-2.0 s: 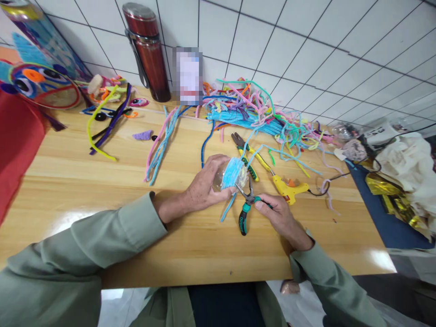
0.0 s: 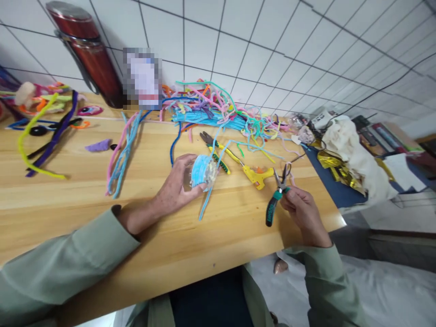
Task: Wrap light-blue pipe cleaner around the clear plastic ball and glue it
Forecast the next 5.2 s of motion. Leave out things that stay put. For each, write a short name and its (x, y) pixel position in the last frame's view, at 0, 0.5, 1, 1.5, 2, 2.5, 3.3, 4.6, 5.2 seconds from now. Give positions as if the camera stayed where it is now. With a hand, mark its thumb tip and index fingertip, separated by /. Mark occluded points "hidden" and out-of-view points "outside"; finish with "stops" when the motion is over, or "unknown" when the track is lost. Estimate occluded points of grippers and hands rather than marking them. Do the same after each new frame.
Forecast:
teal-handled pliers: (279, 194) (309, 194) (307, 189) (299, 186) (301, 181) stops
left hand: (204, 185)/(198, 159) (204, 184)/(198, 159) (205, 185)/(198, 159) (204, 185)/(198, 158) (205, 185)/(198, 158) (208, 194)/(200, 160) (200, 186)/(190, 155) (207, 187)/(195, 155) (197, 178)/(194, 155)
right hand: (286, 191)/(287, 203) (315, 190)/(311, 197) (298, 192)/(305, 192) (292, 189)/(299, 187) (290, 183)/(299, 187) (282, 190)/(283, 176) (206, 189)/(213, 156) (208, 187)/(212, 163) (209, 185)/(211, 163)

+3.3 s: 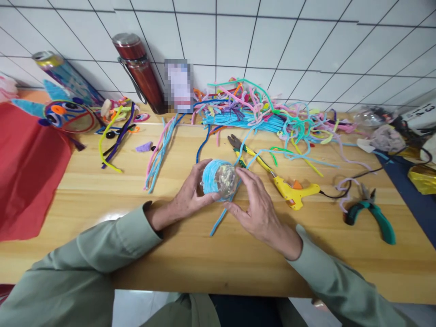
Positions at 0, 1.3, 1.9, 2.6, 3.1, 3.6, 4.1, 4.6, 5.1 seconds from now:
clear plastic ball wrapped in light-blue pipe cleaner: (220, 180) (220, 179) (221, 181) (221, 181) (221, 181) (219, 181) (219, 182) (220, 182) (213, 174)
left hand: (218, 197)/(212, 162) (225, 199)/(216, 162) (216, 187)/(216, 162) (219, 191)/(217, 165) (219, 193)/(217, 164) (218, 195)/(216, 166) (219, 195)/(215, 166) (224, 199)/(215, 165) (219, 187)/(206, 159)
right hand: (225, 201)/(235, 166) (228, 197)/(235, 172) (229, 196)/(234, 172) (229, 196)/(233, 172) (228, 196)/(233, 172) (227, 197)/(231, 173) (226, 197)/(231, 172) (224, 197)/(230, 172) (246, 183)/(245, 187)

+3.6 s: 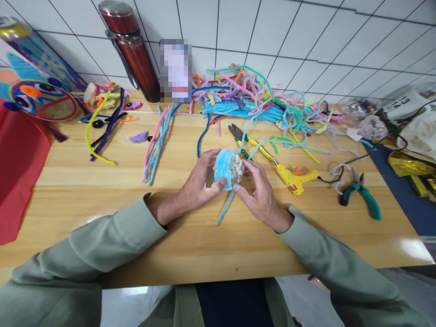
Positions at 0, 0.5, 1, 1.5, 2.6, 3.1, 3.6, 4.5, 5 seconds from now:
clear plastic ball wrapped in light-blue pipe cleaner: (227, 169) (227, 170) (228, 170) (220, 161) (225, 166) (225, 167) (225, 167) (222, 165) (223, 164)
left hand: (227, 182)/(223, 153) (228, 183)/(221, 153) (233, 186)/(222, 152) (227, 175)/(212, 146) (232, 184)/(222, 148) (231, 183)/(222, 149) (232, 184)/(223, 150) (229, 179)/(218, 147) (229, 178)/(217, 147)
right hand: (234, 185)/(239, 160) (233, 185)/(239, 159) (231, 185)/(239, 158) (252, 170)/(252, 174) (310, 180)/(291, 168) (306, 182)/(291, 172) (302, 183)/(290, 174) (356, 183)/(355, 181) (303, 176)/(290, 167)

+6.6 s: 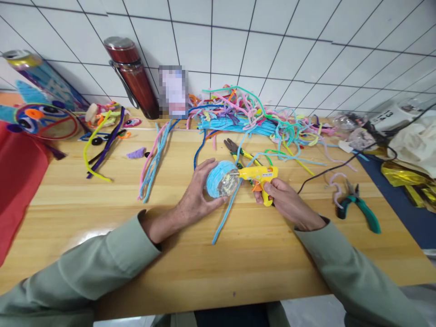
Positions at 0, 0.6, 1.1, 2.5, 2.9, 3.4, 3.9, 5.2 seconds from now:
yellow hot glue gun: (260, 176) (249, 176) (257, 174) (258, 174) (255, 173) (255, 174) stops

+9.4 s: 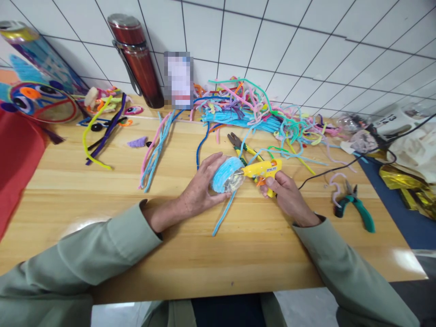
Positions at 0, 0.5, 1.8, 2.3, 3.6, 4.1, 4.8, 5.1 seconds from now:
right hand: (267, 178)/(266, 185) (267, 179)/(269, 188) (272, 178)/(271, 186) (275, 176)/(275, 185) (273, 178)/(272, 186) (274, 176)/(275, 185) (273, 177)/(273, 186) (273, 178)/(272, 186)

